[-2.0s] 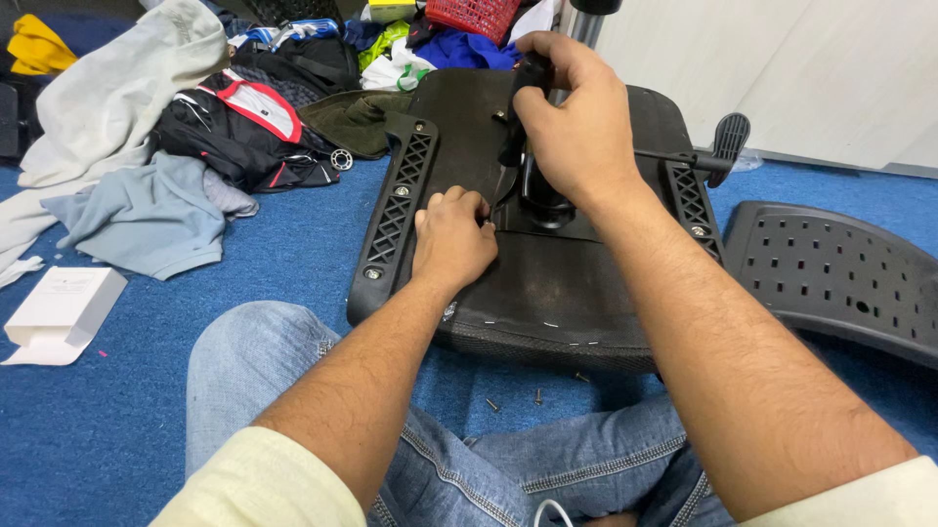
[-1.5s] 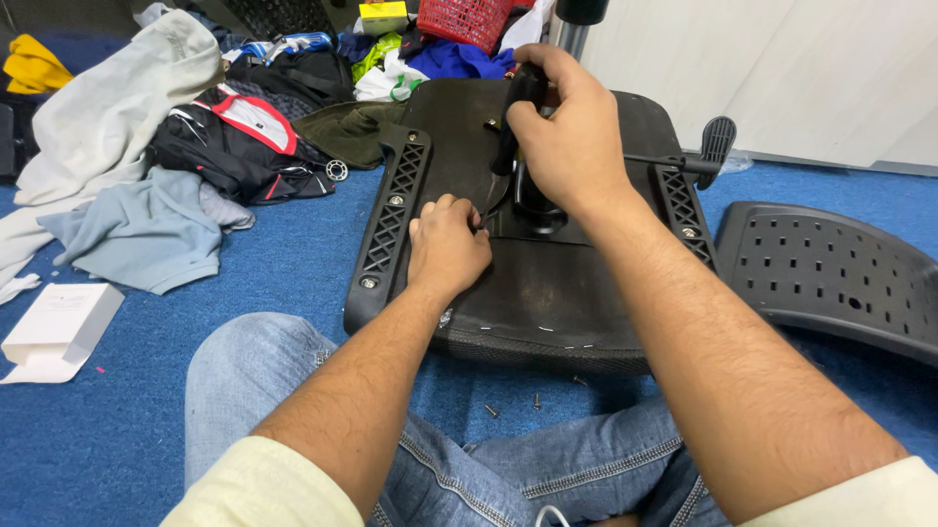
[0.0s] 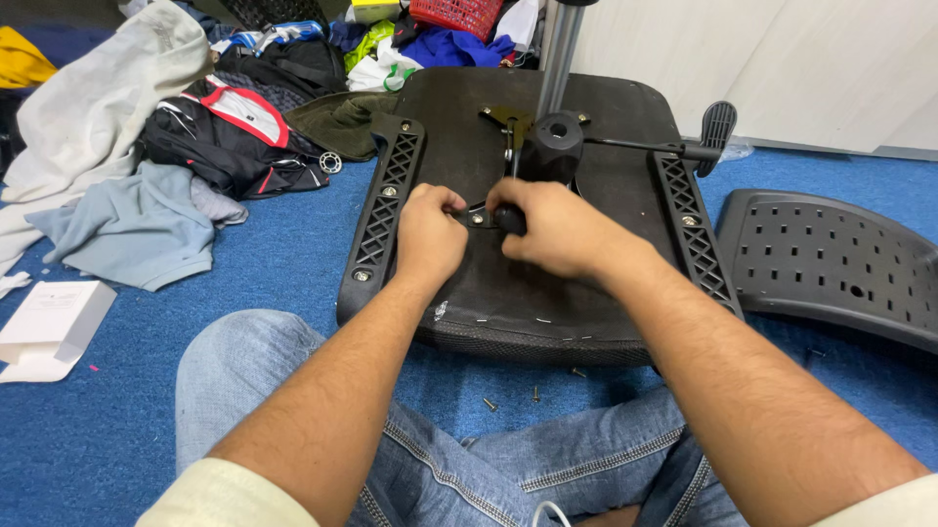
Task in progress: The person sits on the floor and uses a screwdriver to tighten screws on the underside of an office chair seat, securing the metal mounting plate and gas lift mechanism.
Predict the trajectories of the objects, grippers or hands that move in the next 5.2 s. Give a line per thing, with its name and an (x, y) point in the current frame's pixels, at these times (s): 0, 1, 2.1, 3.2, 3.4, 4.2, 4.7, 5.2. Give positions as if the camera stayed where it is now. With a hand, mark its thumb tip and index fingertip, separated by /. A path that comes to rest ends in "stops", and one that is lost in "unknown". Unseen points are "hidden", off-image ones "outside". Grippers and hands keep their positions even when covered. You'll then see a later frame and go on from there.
black-handled screwdriver: (507, 221) (552, 309) stops
left hand: (448, 216)/(460, 206) (448, 217)/(457, 203) (449, 217)/(458, 205) (455, 220)/(466, 211) (456, 221)/(467, 218) stops
right hand: (512, 246)/(498, 210) (486, 221)/(476, 215) (476, 223)/(487, 210) (482, 224)/(470, 212) (475, 221)/(478, 211) (482, 222)/(485, 217) (476, 224)/(490, 213) (487, 218)/(475, 216)

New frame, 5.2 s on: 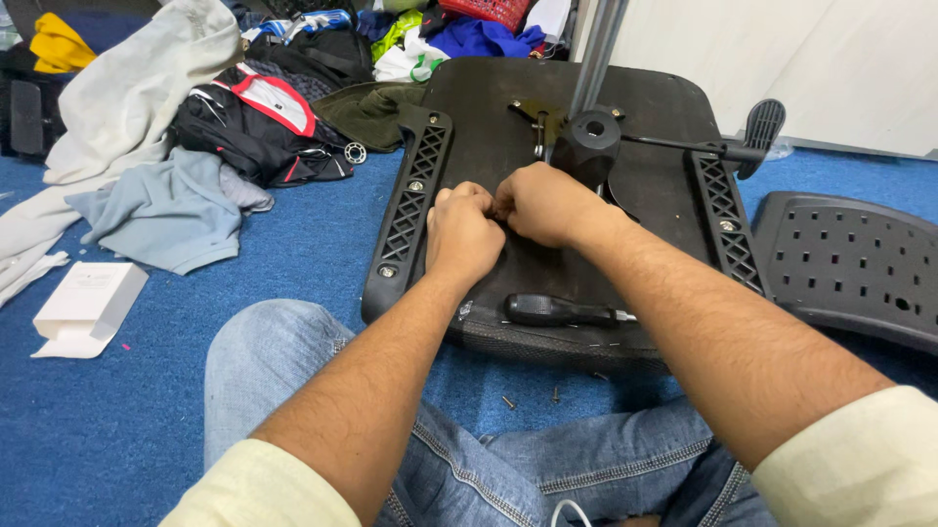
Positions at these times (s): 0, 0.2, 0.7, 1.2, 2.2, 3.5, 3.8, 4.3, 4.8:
black-handled screwdriver: (580, 313) (580, 313) (580, 313) (571, 306) (618, 292) (664, 253) (690, 256) (746, 256) (803, 305)
small metal screw: hidden (503, 216) hidden hidden (647, 265) (737, 318) stops
left hand: (484, 223)/(497, 219) (484, 219)/(498, 217) (485, 218)/(500, 211) (487, 245)/(497, 225) (584, 302)/(576, 269) (697, 258)/(703, 253) (723, 260)/(727, 257) (763, 268)/(765, 255) (648, 289)/(642, 273)
right hand: (514, 216)/(501, 213) (522, 217)/(510, 211) (581, 257)/(570, 246) (580, 306)/(582, 281) (648, 273)/(651, 263) (813, 272)/(817, 278) (827, 262)/(800, 267) (788, 230)/(756, 253) (760, 238)/(778, 257)

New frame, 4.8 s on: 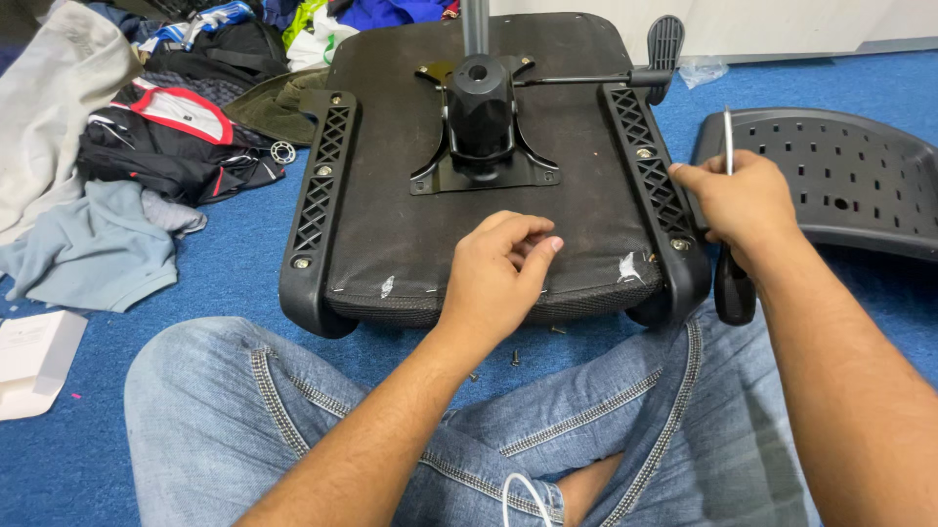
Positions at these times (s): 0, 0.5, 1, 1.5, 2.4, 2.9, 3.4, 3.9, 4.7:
black-handled screwdriver: (731, 227) (723, 252) (717, 258) (626, 312) (707, 180) (674, 161) (665, 137) (730, 172) (633, 289)
black office chair seat with armrests and gas lift: (484, 168) (488, 168) (481, 170) (442, 176) (428, 182) (425, 177) (435, 177) (476, 151) (438, 159)
left hand: (557, 243)/(552, 228) (540, 179)/(445, 128) (559, 163)/(437, 120) (482, 151)/(385, 97) (597, 269)/(516, 175) (546, 298)/(517, 214) (540, 298)/(522, 220) (495, 330)/(504, 220) (279, 307)/(316, 213)
right hand: (674, 168)/(696, 184) (649, 170)/(641, 208) (653, 170)/(641, 207) (598, 216)/(587, 253) (692, 105)/(675, 140) (600, 98)/(618, 132) (607, 85)/(613, 111) (674, 114)/(678, 145) (595, 208)/(581, 240)

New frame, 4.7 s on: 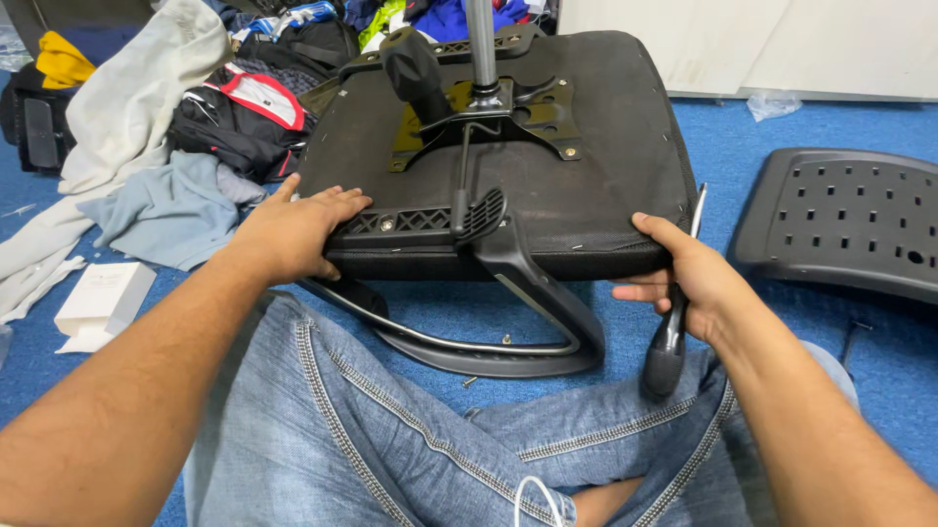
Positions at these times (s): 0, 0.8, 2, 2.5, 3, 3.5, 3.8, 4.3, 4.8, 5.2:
black-handled screwdriver: (676, 305) (766, 252) (676, 307) (589, 335) (593, 330) (608, 328) (627, 306) (671, 253) (666, 353) (672, 392)
black office chair seat with armrests and gas lift: (491, 154) (491, 150) (526, 152) (536, 153) (532, 151) (519, 154) (524, 145) (526, 145) (562, 188) (560, 194)
left hand: (325, 281)/(369, 196) (413, 240)/(387, 222) (437, 160)/(453, 182) (410, 139)/(412, 149) (382, 125)/(396, 137) (458, 230)/(357, 195) (455, 216)/(351, 207) (453, 220)/(355, 206) (441, 238)/(364, 192) (430, 237)/(359, 190)
right hand: (644, 218)/(626, 250) (716, 165)/(724, 206) (673, 214)/(643, 231) (618, 246)/(590, 262) (609, 236)/(587, 267) (599, 241)/(579, 258) (641, 207)/(613, 237) (677, 167)/(657, 189) (691, 265)/(675, 279) (683, 294)/(650, 313)

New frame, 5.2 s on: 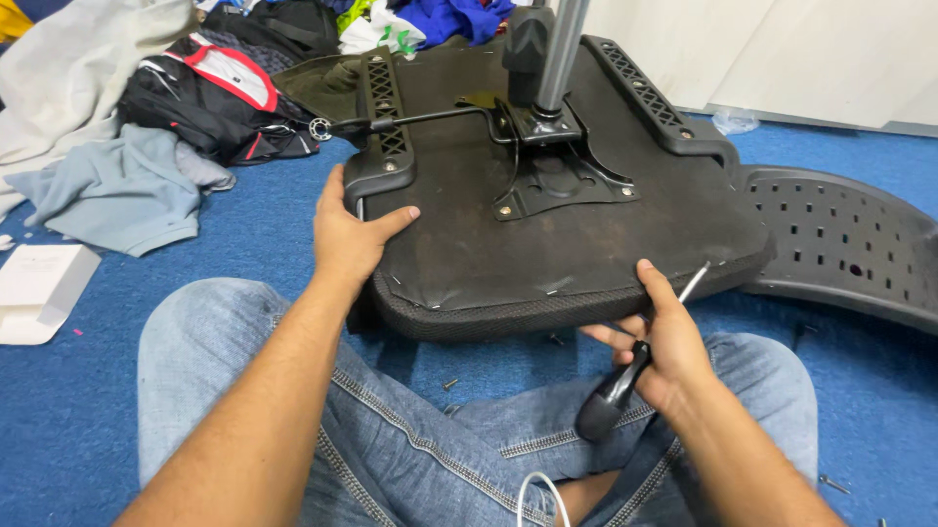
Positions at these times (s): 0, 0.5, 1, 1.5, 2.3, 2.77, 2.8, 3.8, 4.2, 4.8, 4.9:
black-handled screwdriver: (639, 356) (644, 260) (567, 214) (586, 124) (547, 90) (535, 102) (534, 102) (523, 101) (518, 96) stops
left hand: (412, 213)/(338, 164) (443, 200)/(425, 172) (466, 154)/(479, 163) (485, 187)/(488, 204) (482, 196)/(493, 181) (483, 197)/(497, 187) (483, 197)/(497, 187) (505, 178)/(513, 175) (505, 176)/(512, 175) (502, 186)/(508, 186) (504, 188)/(509, 184)
right hand: (650, 267)/(619, 286) (577, 179)/(589, 241) (546, 245)/(549, 237) (641, 82)/(641, 62) (543, 82)/outside (527, 95)/(545, 25) (526, 96)/(544, 29) (490, 35)/(542, 29) (504, 38)/(534, 32) (497, 48)/(516, 20) (500, 44)/(526, 16)

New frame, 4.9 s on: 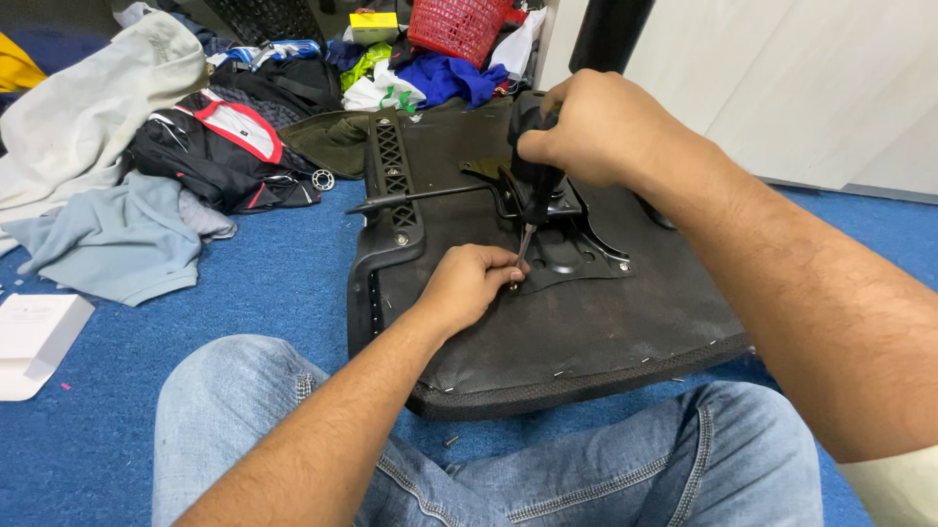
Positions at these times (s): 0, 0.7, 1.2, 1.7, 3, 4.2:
black-handled screwdriver: (538, 195) (546, 205) (543, 210) (541, 205) (539, 211) (537, 220)
left hand: (521, 271)/(526, 267) (497, 271)/(521, 254) (504, 273)/(520, 266) (512, 271)/(521, 266) (519, 286)/(522, 273) (533, 259)/(565, 221)
right hand: (530, 147)/(554, 121) (547, 143)/(581, 141) (541, 141)/(576, 143) (535, 138)/(573, 140) (528, 175)/(537, 161) (530, 218)/(538, 198)

